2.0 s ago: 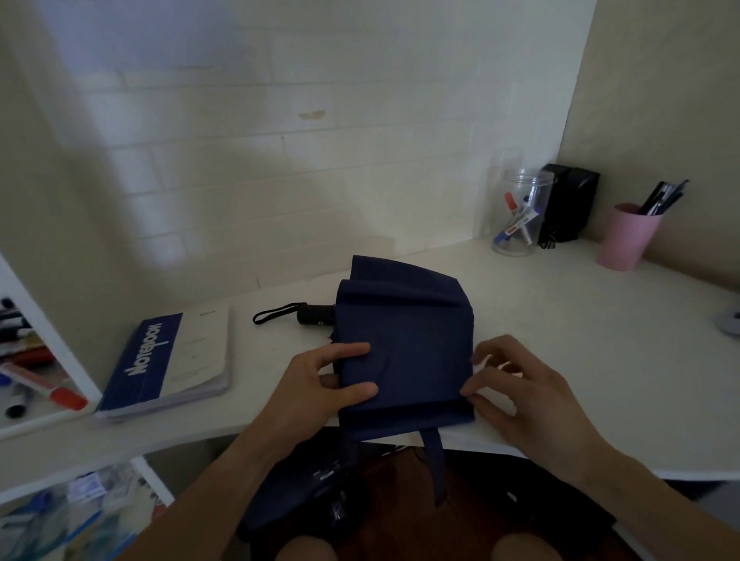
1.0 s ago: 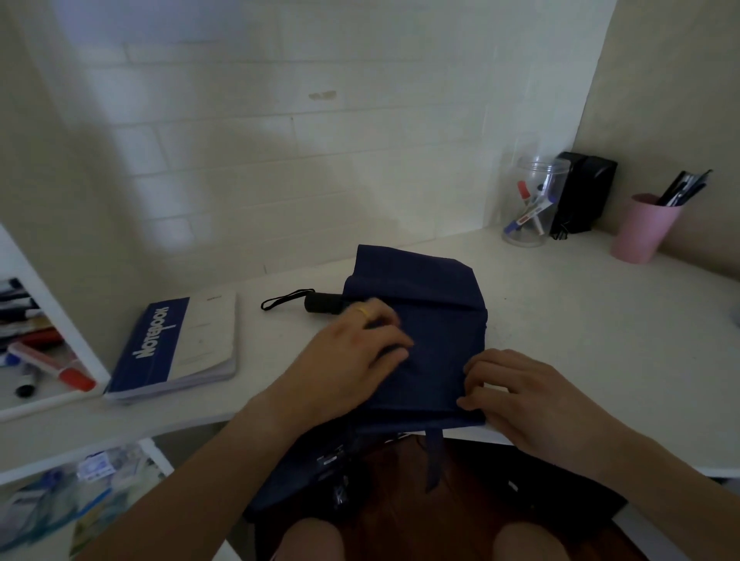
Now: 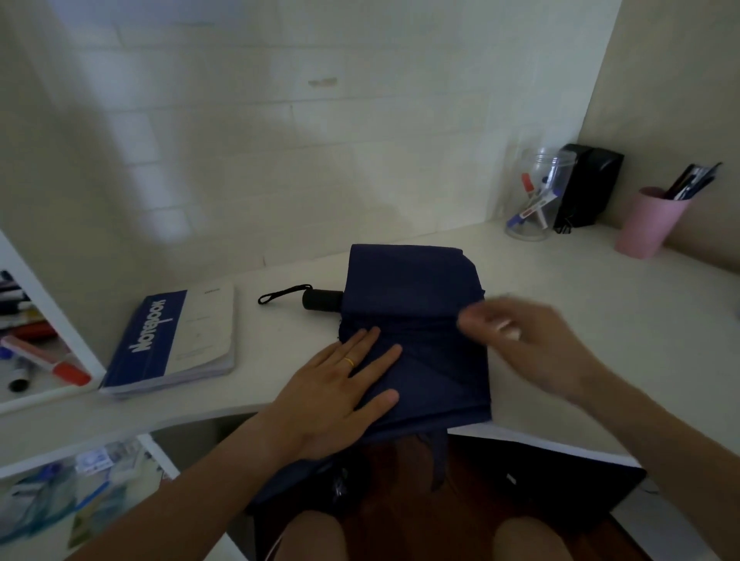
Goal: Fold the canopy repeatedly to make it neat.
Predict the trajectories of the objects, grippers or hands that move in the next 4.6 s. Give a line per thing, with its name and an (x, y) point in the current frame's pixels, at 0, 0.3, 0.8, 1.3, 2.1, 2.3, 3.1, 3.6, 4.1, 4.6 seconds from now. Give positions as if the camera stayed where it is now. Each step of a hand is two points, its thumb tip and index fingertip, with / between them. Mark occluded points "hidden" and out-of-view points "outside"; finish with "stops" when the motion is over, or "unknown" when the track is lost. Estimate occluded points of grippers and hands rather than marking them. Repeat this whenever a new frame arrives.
navy blue folding umbrella: (414, 333) (414, 334) (409, 345) (415, 352) (420, 355) (421, 358) (420, 360) (418, 361) (419, 367) (415, 338)
left hand: (394, 392)/(400, 341) (394, 393)/(400, 341) (392, 389)/(399, 336) (361, 335)/(333, 318) (350, 330)/(361, 333) (343, 337)/(356, 337) (352, 355)/(359, 359) (365, 346)/(352, 387) (369, 392)/(353, 399) (381, 342)/(363, 327)
right hand: (459, 323)/(452, 315) (448, 265)/(457, 275) (467, 317)/(478, 322) (452, 371)/(465, 347) (464, 336)/(466, 338) (469, 351)/(471, 330) (477, 368)/(485, 324) (490, 396)/(476, 378) (497, 389)/(490, 404) (483, 371)/(457, 358)

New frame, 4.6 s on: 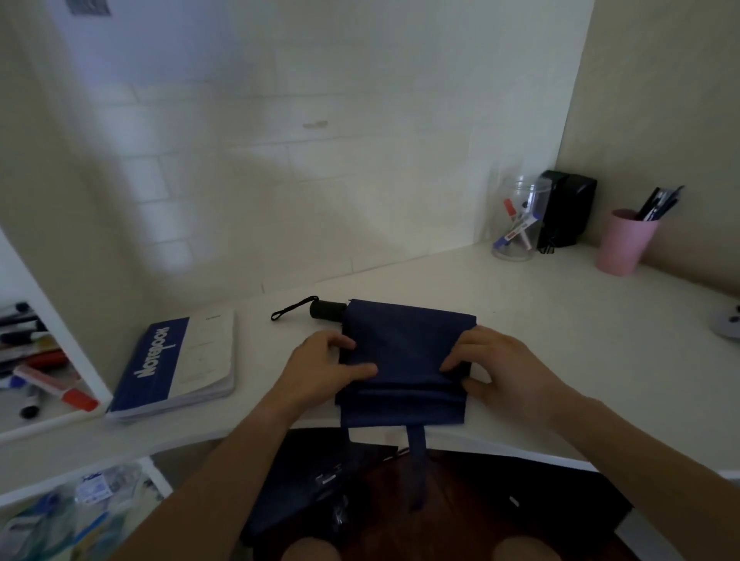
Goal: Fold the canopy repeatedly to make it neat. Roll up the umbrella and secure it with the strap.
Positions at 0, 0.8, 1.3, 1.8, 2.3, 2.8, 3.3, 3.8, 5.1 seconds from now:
navy blue folding umbrella: (405, 356) (406, 352) (404, 358) (403, 355) (403, 360) (403, 367) (410, 360) (408, 361) (423, 372)
left hand: (373, 361)/(356, 347) (405, 400)/(418, 362) (384, 398)/(396, 358) (390, 407)/(401, 365) (389, 315)/(382, 320) (396, 353)/(399, 320) (397, 344)/(398, 322) (381, 341)/(385, 323) (402, 375)/(392, 360)
right hand: (470, 386)/(444, 375) (429, 368)/(413, 336) (422, 410)/(407, 364) (409, 388)/(400, 371) (423, 417)/(405, 367) (425, 432)/(404, 380) (430, 335)/(419, 310) (434, 353)/(427, 333) (460, 385)/(443, 354)

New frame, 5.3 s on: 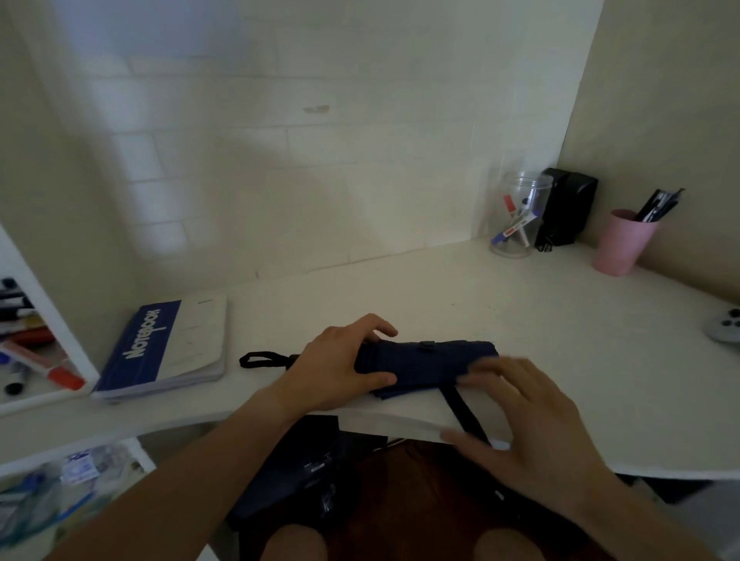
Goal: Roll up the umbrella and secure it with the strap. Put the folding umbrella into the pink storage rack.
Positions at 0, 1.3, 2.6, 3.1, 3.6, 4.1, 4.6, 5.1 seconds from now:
navy blue folding umbrella: (416, 363) (426, 377) (440, 249) (411, 269) (410, 279) (408, 253) (583, 329) outside
left hand: (396, 379)/(396, 340) (423, 384)/(416, 364) (481, 206)/(472, 224) (419, 156)/(402, 203) (440, 194)/(420, 227) (476, 240)/(474, 251) (534, 383)/(499, 346) outside
right hand: (450, 434)/(461, 385) (455, 359)/(454, 357) unknown

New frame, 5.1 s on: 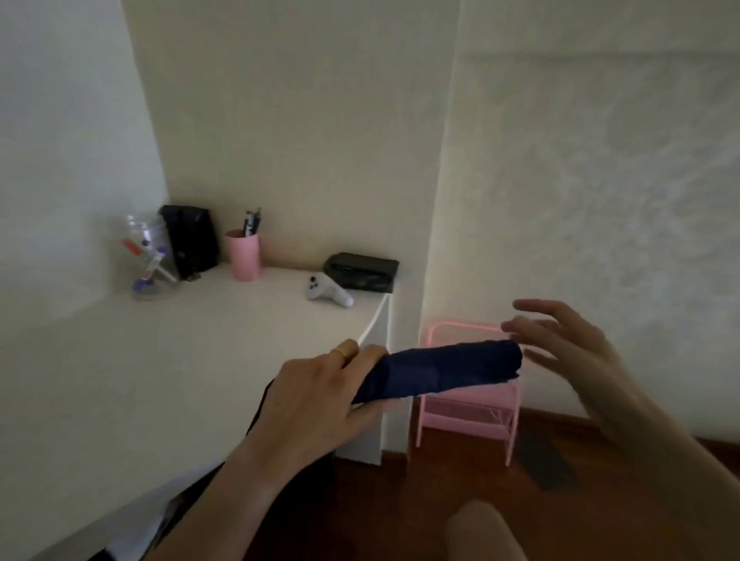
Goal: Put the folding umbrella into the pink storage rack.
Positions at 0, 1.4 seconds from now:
navy blue folding umbrella: (405, 374) (472, 376)
left hand: (399, 404)/(382, 360) (451, 377)/(456, 371)
right hand: (513, 321)/(507, 305) (490, 380)/(487, 372)

